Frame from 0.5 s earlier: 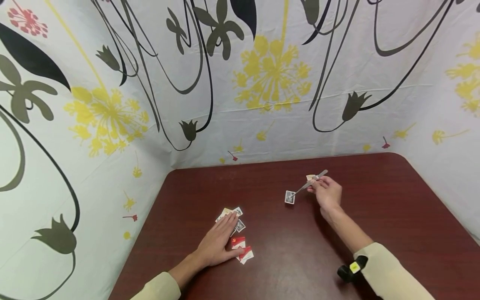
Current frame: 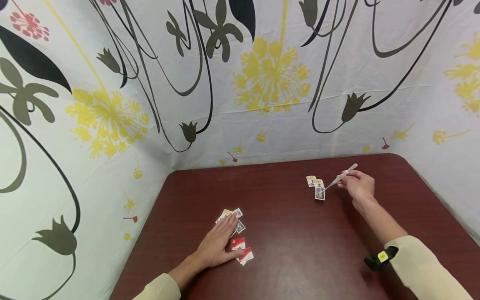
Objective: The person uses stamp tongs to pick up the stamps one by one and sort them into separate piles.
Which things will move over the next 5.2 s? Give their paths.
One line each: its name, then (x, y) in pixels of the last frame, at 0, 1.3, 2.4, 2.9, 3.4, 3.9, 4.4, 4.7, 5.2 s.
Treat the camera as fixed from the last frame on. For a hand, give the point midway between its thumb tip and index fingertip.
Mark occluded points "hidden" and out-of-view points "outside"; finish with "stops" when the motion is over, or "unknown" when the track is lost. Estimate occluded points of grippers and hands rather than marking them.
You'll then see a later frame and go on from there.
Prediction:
metal stamp tongs: (341, 176) (341, 194) (334, 206) (338, 205) (327, 198) (282, 203) (259, 207) (255, 205) (254, 205)
gray stamp with white border: (319, 193) (324, 217) (317, 228) stops
right hand: (344, 174) (343, 192) (338, 203) (343, 200) (330, 194) (286, 199) (264, 204) (260, 202) (260, 201)

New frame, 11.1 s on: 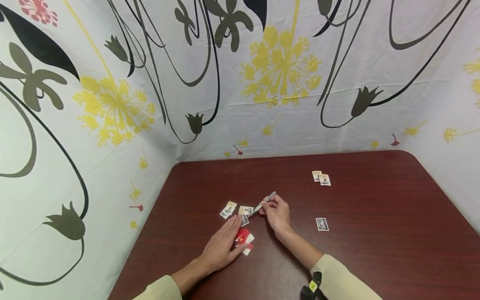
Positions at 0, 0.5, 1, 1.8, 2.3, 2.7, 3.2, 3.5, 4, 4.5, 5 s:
metal stamp tongs: (263, 204) (261, 201) (261, 200) (263, 199) (277, 194) (313, 193) (350, 207) (354, 212) (354, 211) (356, 212) (360, 203)
gray stamp with white border: (245, 220) (245, 220) (245, 220) (245, 220) (257, 214) (288, 212) (322, 224) (327, 230) stops
right hand: (267, 202) (266, 198) (265, 197) (268, 197) (283, 192) (319, 191) (354, 204) (357, 210) (358, 210) (361, 209) (364, 199)

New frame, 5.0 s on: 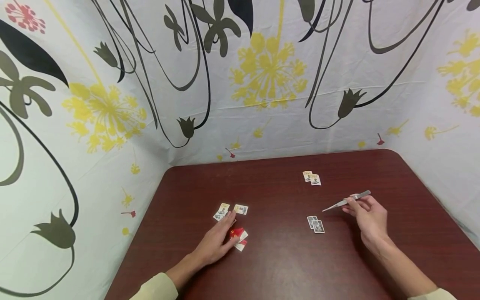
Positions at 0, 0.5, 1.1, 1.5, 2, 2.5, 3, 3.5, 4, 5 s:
metal stamp tongs: (347, 201) (306, 200) (258, 204) (247, 206) (248, 207) (255, 205) (260, 204) (256, 207) (256, 202) (255, 203)
right hand: (351, 196) (311, 195) (264, 201) (255, 201) (254, 202) (260, 201) (265, 201) (261, 204) (261, 200) (260, 200)

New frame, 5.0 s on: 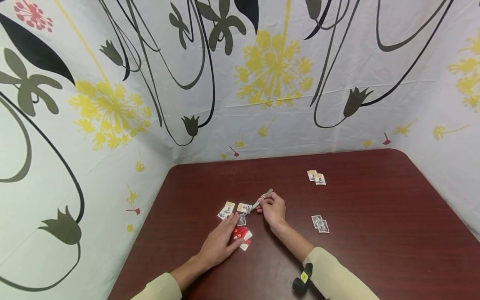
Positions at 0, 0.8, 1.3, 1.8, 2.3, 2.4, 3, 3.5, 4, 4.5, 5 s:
metal stamp tongs: (259, 202) (280, 196) (324, 202) (355, 209) (357, 215) (358, 215) (364, 214) (362, 191) (327, 181) (292, 184) (269, 189)
gray stamp with white border: (241, 220) (258, 212) (297, 217) (326, 222) (329, 228) stops
right hand: (264, 199) (285, 194) (329, 199) (359, 206) (363, 212) (362, 213) (370, 210) (368, 186) (333, 178) (299, 180) (276, 185)

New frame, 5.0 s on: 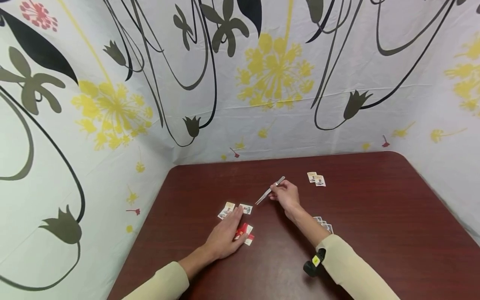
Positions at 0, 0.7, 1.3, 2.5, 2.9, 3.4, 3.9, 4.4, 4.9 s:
metal stamp tongs: (270, 190) (265, 193) (264, 197) (265, 192) (268, 193) (268, 196) (274, 190) (311, 174) (345, 167)
yellow and white stamp: (246, 208) (246, 208) (246, 211) (250, 210) (251, 209) (249, 212) (255, 207) (288, 188) (321, 182)
right hand: (277, 186) (270, 190) (269, 195) (270, 190) (272, 190) (272, 193) (280, 188) (316, 171) (350, 165)

